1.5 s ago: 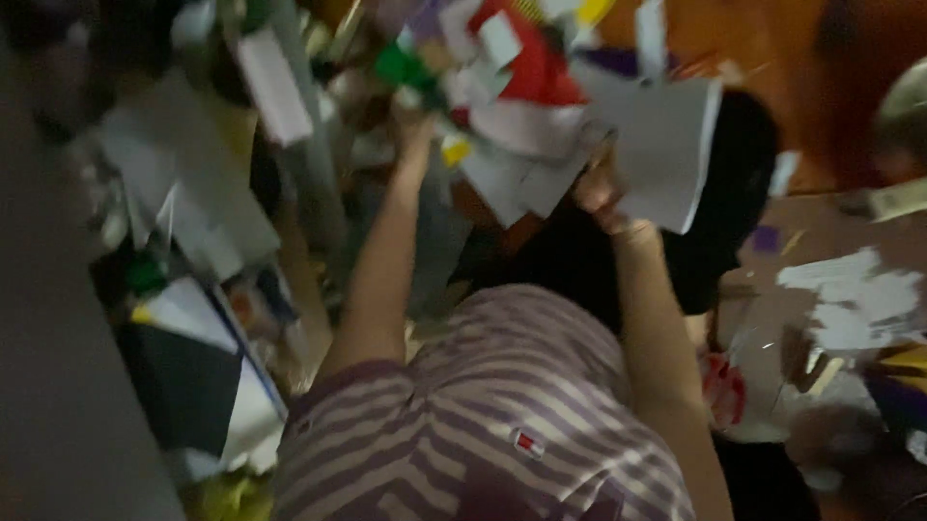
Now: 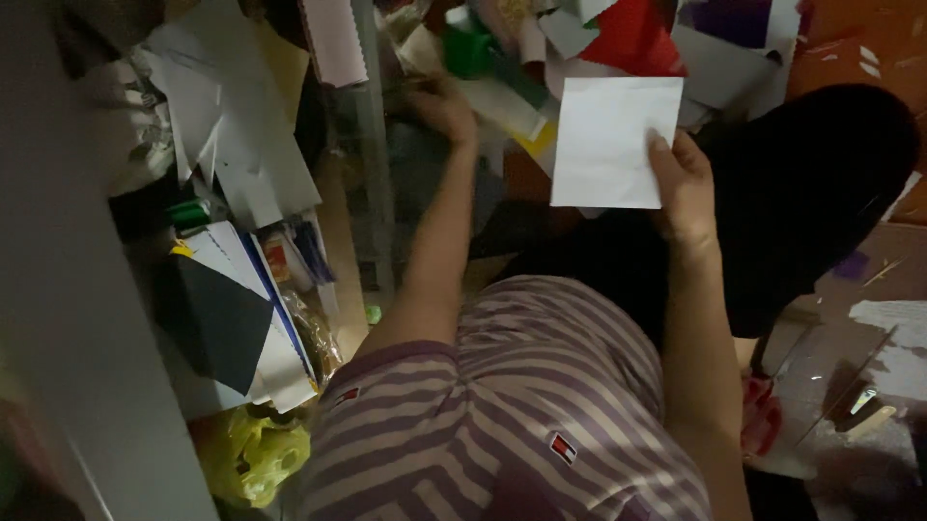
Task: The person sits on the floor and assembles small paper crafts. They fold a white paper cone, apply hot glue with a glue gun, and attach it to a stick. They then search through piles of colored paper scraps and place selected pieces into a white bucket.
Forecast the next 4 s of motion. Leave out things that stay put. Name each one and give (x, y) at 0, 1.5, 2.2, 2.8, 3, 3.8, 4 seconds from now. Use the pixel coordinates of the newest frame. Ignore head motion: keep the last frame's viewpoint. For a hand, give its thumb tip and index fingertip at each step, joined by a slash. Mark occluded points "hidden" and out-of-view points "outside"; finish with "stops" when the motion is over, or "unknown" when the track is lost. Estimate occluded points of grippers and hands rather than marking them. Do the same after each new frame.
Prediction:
folded white paper sheet: (616, 142) (666, 129) (617, 101) (623, 105) (627, 110) (718, 160) (717, 159)
pile of colored paper scraps: (594, 51) (580, 35) (580, 33) (580, 33) (596, 13) (497, 26) (482, 33)
green paper scrap: (478, 55) (478, 55) (478, 55) (428, 26) (419, 50) hidden hidden
left hand: (436, 78)/(419, 85) (702, 25)/outside (372, 63)/(382, 52) (497, 45)/(498, 38) (559, 45)/(568, 29) (543, 98)/(542, 83) (520, 115)/(508, 110)
right hand: (653, 136)/(646, 143) (697, 143)/(691, 112) (630, 148)/(693, 99) (631, 148)/(655, 109) (639, 149)/(648, 127) (757, 186)/(763, 181) (756, 185)/(763, 180)

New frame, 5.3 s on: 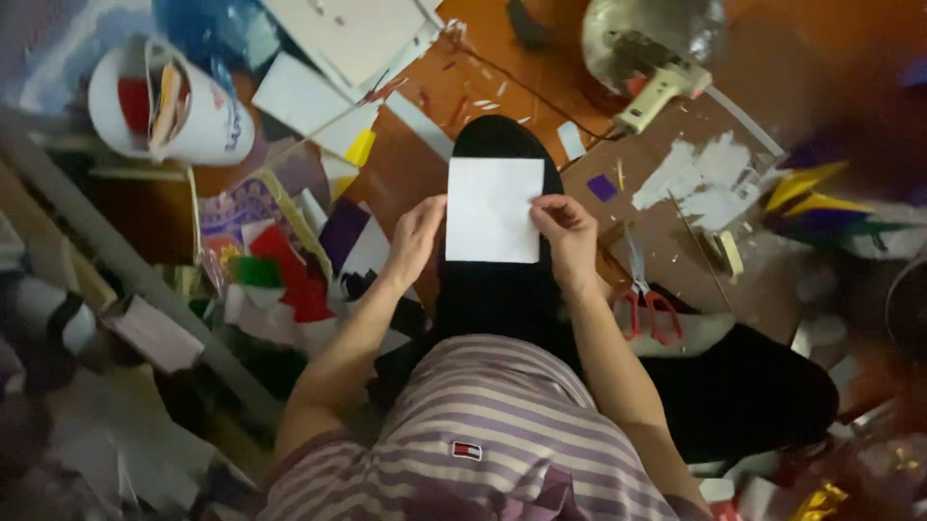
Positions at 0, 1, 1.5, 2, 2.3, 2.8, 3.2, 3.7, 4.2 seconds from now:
folded white paper sheet: (494, 210) (623, 135) (631, 151) (617, 147) (611, 171) (635, 200) (609, 175) (629, 163) (609, 172)
left hand: (443, 206)/(452, 201) (567, 152)/(572, 136) (577, 147)/(582, 130) (570, 166)/(562, 135) (574, 184)/(581, 150) (554, 205)/(559, 186) (517, 170)/(512, 157) (590, 187)/(575, 129) (558, 180)/(553, 119)
right hand: (532, 210)/(538, 201) (658, 202)/(673, 188) (640, 205)/(646, 205) (657, 203)/(651, 201) (637, 211)/(673, 185) (711, 209)/(697, 215) (691, 196)/(688, 205) (616, 202)/(627, 191) (638, 205)/(636, 206)

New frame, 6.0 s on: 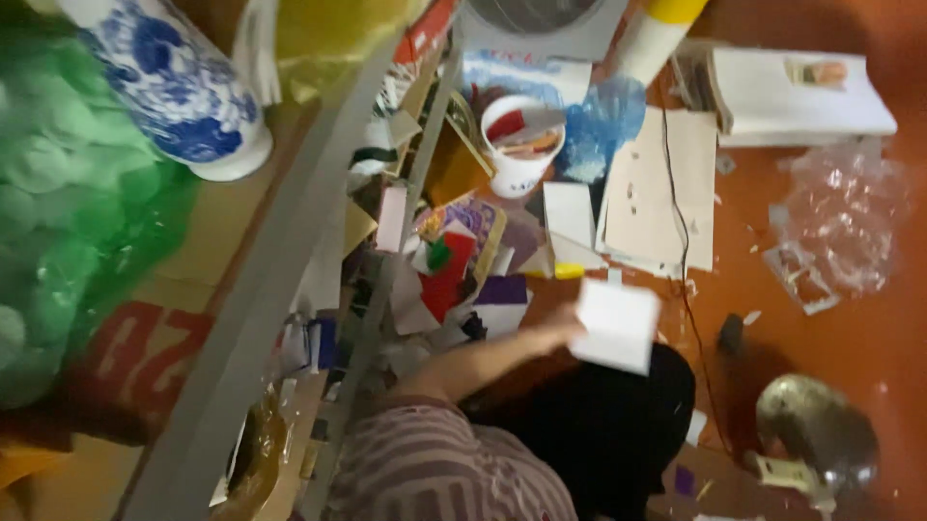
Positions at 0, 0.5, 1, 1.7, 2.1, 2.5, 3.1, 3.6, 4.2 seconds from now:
folded white paper sheet: (614, 326) (497, 270) (498, 282) stops
white plastic bucket: (520, 142) (520, 142) (525, 143) (736, 425) (729, 518) outside outside outside outside
stack of white paper templates: (527, 143) (527, 143) (527, 143) (527, 143) (527, 143) (527, 143) (527, 143) (527, 143) outside
left hand: (596, 336)/(597, 322) (508, 226)/(503, 214) (574, 177)/(566, 160) (734, 411)/(733, 415) (708, 517)/(700, 517) outside outside (751, 505)/(765, 502) outside

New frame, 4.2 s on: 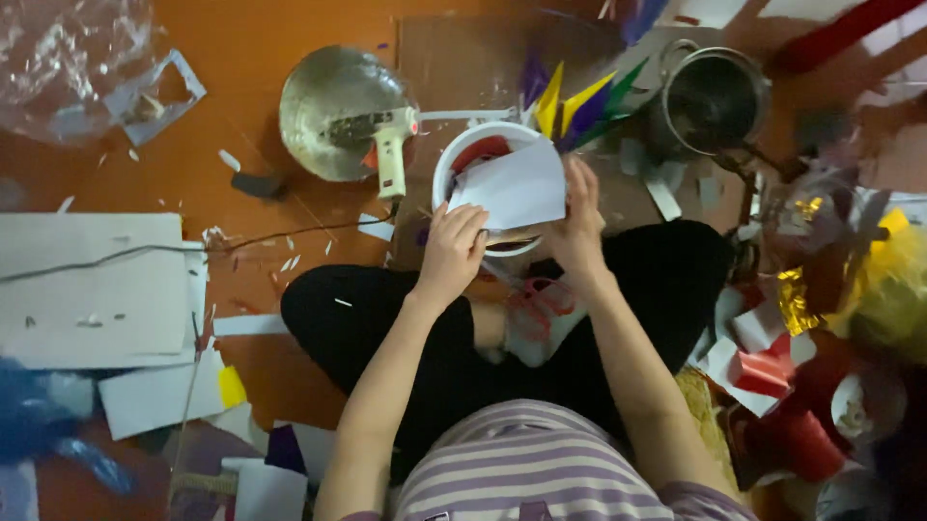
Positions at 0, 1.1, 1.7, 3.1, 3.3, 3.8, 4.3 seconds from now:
stack of white paper templates: (510, 188) (483, 176) (503, 198) (503, 198) (506, 201) (509, 218) (517, 254)
left hand: (486, 232)/(488, 212) (448, 229)/(456, 228) (509, 282)/(516, 230) (500, 253)/(503, 243) (499, 259)/(505, 248) (504, 267)/(504, 257) (509, 269)/(513, 256)
right hand: (544, 211)/(565, 164) (502, 198)/(498, 191) (526, 254)/(516, 245) (513, 247)/(498, 224) (511, 248)/(499, 228) (516, 291)/(503, 255) (517, 227)/(502, 210)

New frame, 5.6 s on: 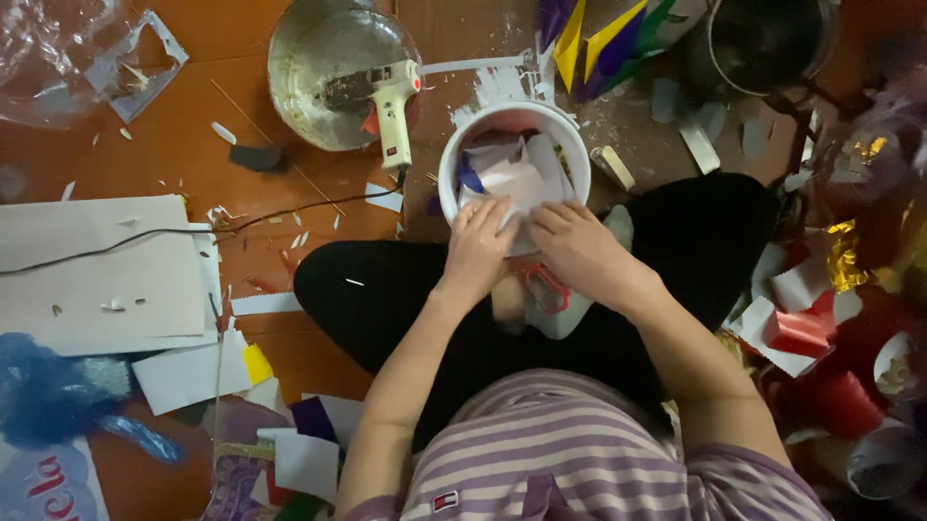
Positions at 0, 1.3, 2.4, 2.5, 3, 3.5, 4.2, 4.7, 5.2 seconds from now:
white plastic bucket: (514, 174) (512, 154) (517, 155) (519, 158) (523, 161) (518, 152) (514, 152) (520, 155) (528, 151)
stack of white paper templates: (517, 181) (515, 142) (511, 141) (515, 149) (523, 130) (527, 97) (521, 101) (531, 118) (541, 150)
left hand: (506, 240)/(520, 217) (518, 251)/(525, 230) (528, 257)/(529, 238) (530, 258)/(528, 241) (525, 253)/(522, 243) (521, 245)/(519, 231) (523, 244)/(521, 233) (519, 239)/(515, 230) (528, 237)/(518, 227)
right hand: (539, 246)/(529, 225) (541, 192)/(550, 175) (537, 193)/(526, 156) (528, 169)/(517, 154) (566, 157)/(550, 148) (536, 133)/(535, 135) (530, 126)/(533, 131) (551, 153)/(537, 149) (529, 198)/(536, 202)

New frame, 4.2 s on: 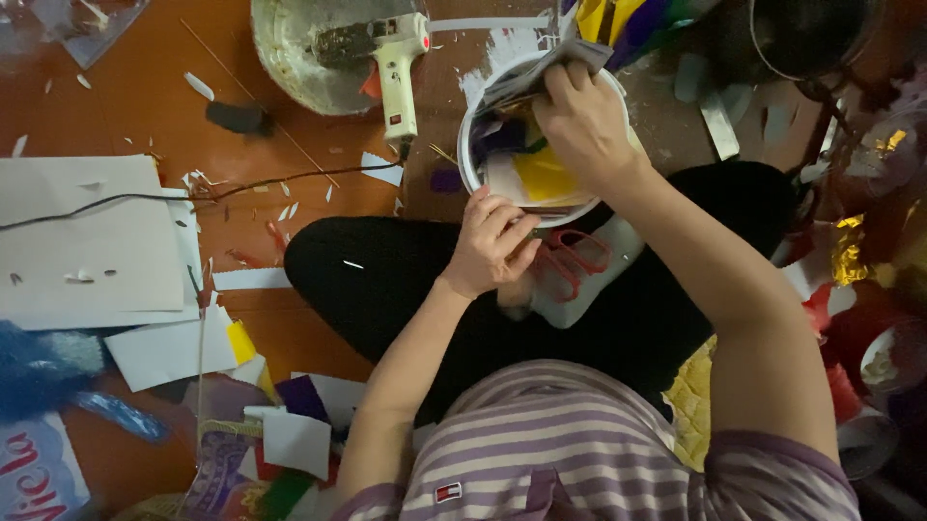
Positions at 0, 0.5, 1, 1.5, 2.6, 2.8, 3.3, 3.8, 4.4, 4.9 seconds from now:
stack of white paper templates: (543, 75) (554, 97) (557, 131) (571, 100) (568, 116) (565, 113) (584, 102) (575, 108) (570, 100) (567, 102)
left hand: (537, 238)/(535, 224) (532, 231)/(528, 220) (541, 228)/(530, 215) (539, 228)/(528, 217) (523, 232)/(515, 228) (522, 232)/(516, 225) (523, 234)/(524, 223) stops
right hand: (550, 104)/(554, 111) (574, 137)/(558, 132) (541, 182)/(548, 187) (538, 133)/(530, 121) (537, 187)/(521, 161) (523, 184)/(538, 153) (572, 138)/(562, 122) (537, 198)/(563, 155) (573, 139)/(566, 130) (541, 203)/(543, 160)

